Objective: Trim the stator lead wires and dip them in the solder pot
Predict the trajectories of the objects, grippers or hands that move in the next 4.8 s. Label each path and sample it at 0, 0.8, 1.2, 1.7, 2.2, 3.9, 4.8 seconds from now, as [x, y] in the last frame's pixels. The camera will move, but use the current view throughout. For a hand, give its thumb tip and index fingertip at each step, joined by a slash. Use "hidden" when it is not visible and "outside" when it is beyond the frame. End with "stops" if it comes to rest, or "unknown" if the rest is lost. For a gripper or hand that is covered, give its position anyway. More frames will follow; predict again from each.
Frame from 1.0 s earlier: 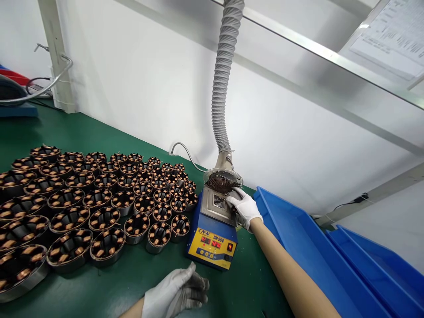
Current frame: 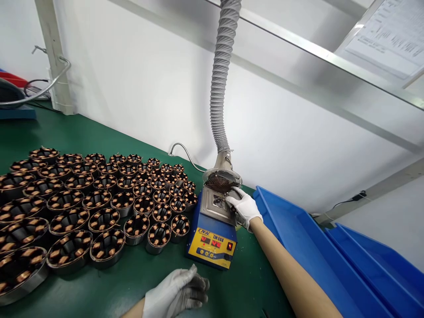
steel stator with copper windings: [233, 199] [243, 198] [241, 199] [241, 198] [240, 200] hidden outside
left hand: [201, 269]/[202, 286] [201, 271]/[201, 285] [197, 263]/[199, 280] [191, 255]/[193, 270] [190, 253]/[193, 269] [176, 240]/[169, 261] [181, 255]/[165, 288]
right hand: [228, 197]/[231, 188] [237, 193]/[242, 185] [242, 186]/[242, 186] [241, 185]/[246, 186] [237, 184]/[246, 185] unknown

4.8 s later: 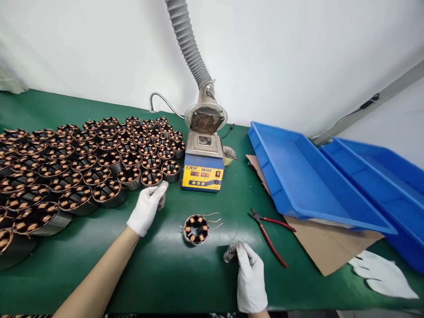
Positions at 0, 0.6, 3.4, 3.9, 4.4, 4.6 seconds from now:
steel stator with copper windings: [196, 230] [189, 240] hidden hidden hidden hidden
steel stator with copper windings: [42, 219] [42, 219] [42, 219] [42, 219] [116, 256] [197, 258]
left hand: [168, 185]/[159, 207] [200, 255]/[193, 249] outside [37, 268]/[17, 247] [124, 260]/[116, 254] [200, 270]/[198, 252]

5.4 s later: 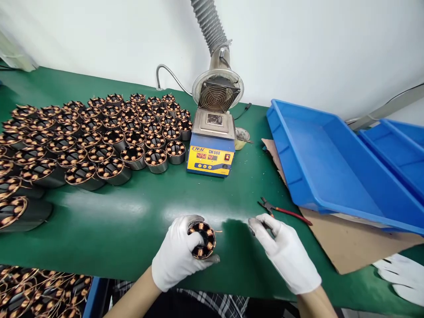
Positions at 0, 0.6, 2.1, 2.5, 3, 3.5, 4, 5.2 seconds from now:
steel stator with copper windings: [201, 240] [210, 251] [218, 243] [216, 245] [201, 245] [197, 243] stops
left hand: [217, 256]/[208, 235] [216, 273]/[215, 239] [208, 274]/[213, 216] [197, 206]/[194, 205] [184, 211]/[186, 214] [202, 204]/[205, 209] [187, 203]/[185, 207] [186, 195]/[185, 197]
right hand: [252, 220]/[256, 234] [219, 245]/[197, 230] unknown

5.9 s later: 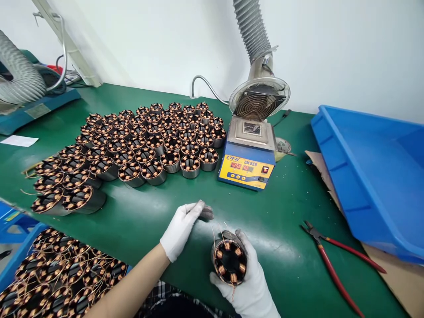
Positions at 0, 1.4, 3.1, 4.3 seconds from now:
steel stator with copper windings: [230, 260] [275, 114] [292, 99] [272, 232]
left hand: [205, 200]/[213, 215] [222, 193]/[221, 202] [222, 192]/[223, 202] [226, 211]/[232, 214]
right hand: [217, 269]/[236, 234] [265, 106]/[270, 101] [290, 81]/[286, 86] [268, 225]/[282, 202]

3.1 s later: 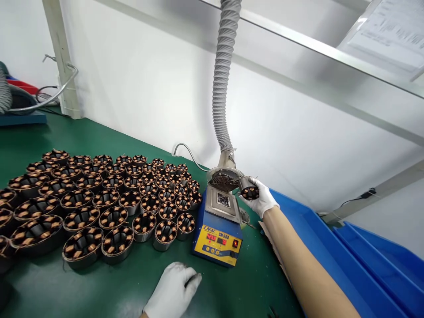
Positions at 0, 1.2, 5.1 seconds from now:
steel stator with copper windings: [249, 188] outside outside
left hand: [196, 272]/[195, 288] [205, 309]/[208, 311] outside
right hand: [247, 177]/[245, 179] outside/[260, 300] outside

